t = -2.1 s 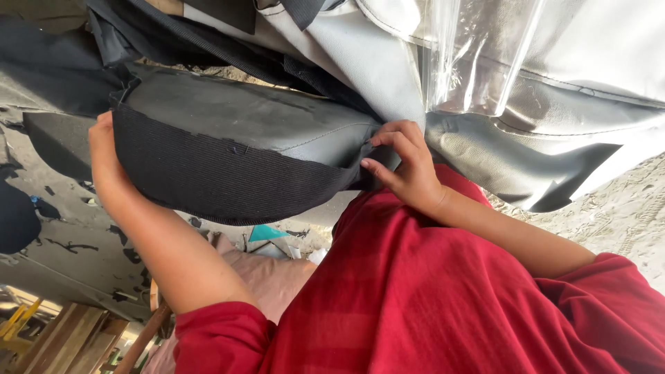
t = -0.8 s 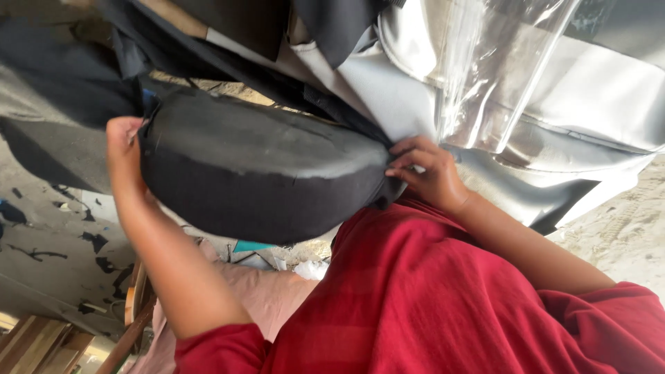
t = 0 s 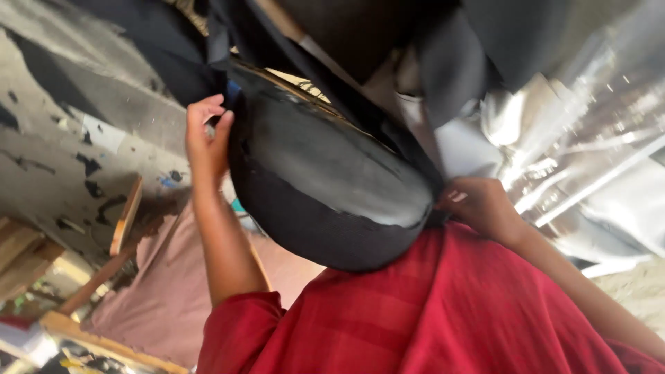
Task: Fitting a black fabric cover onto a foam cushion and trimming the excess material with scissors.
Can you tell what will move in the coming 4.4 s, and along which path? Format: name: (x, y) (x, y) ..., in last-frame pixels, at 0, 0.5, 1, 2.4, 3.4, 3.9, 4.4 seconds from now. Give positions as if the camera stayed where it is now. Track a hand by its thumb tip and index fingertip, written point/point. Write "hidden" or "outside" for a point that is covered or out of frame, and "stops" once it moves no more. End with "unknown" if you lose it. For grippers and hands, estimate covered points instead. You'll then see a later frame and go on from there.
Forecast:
black fabric cover: (306, 229) (302, 228) (326, 206) (273, 150) (272, 160) (287, 159) (284, 153)
left hand: (226, 110)/(215, 112) (353, 253)/(313, 219) (374, 244)/(310, 201) (236, 122)/(232, 119) (234, 133)/(238, 125) (246, 120)/(246, 121) (235, 122)/(223, 113)
right hand: (438, 202)/(441, 196) (445, 206)/(448, 204) (455, 202)/(458, 195) (221, 102)/(232, 102) (241, 120)/(246, 106) (243, 130)/(245, 107) (246, 111)/(246, 98)

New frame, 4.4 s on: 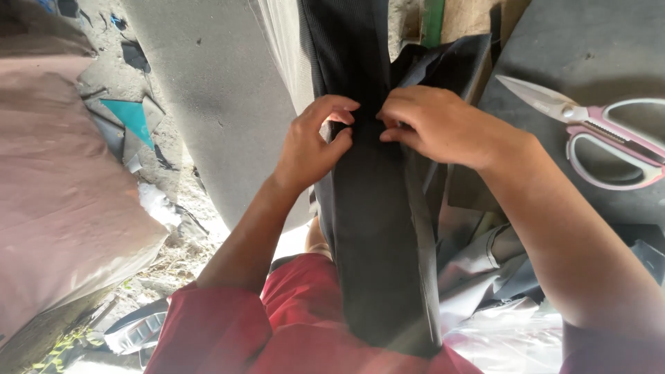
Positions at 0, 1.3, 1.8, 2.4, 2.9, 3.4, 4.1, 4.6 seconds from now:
left hand: (351, 128)/(358, 114) (442, 346)/(447, 329) (433, 350)/(446, 305) (349, 156)/(356, 140) (362, 125)/(361, 95) (357, 116)/(352, 117) (357, 127)/(357, 108) (351, 122)/(357, 118)
right hand: (380, 137)/(393, 130) (384, 129)/(389, 121) (431, 370)/(442, 337) (429, 354)/(436, 348) (399, 106)/(383, 89) (385, 107)/(387, 114) (383, 137)/(397, 129) (384, 128)/(395, 121)

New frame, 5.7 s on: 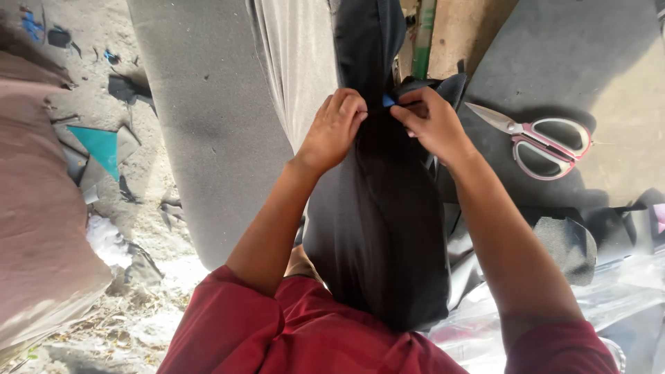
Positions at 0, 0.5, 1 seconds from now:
black fabric cover: (379, 197) (354, 204) (325, 192)
left hand: (366, 113)/(361, 112) (322, 95)/(322, 93) (295, 68)/(296, 64)
right hand: (391, 113)/(397, 99) (392, 143)/(400, 107) (322, 337)/(321, 327)

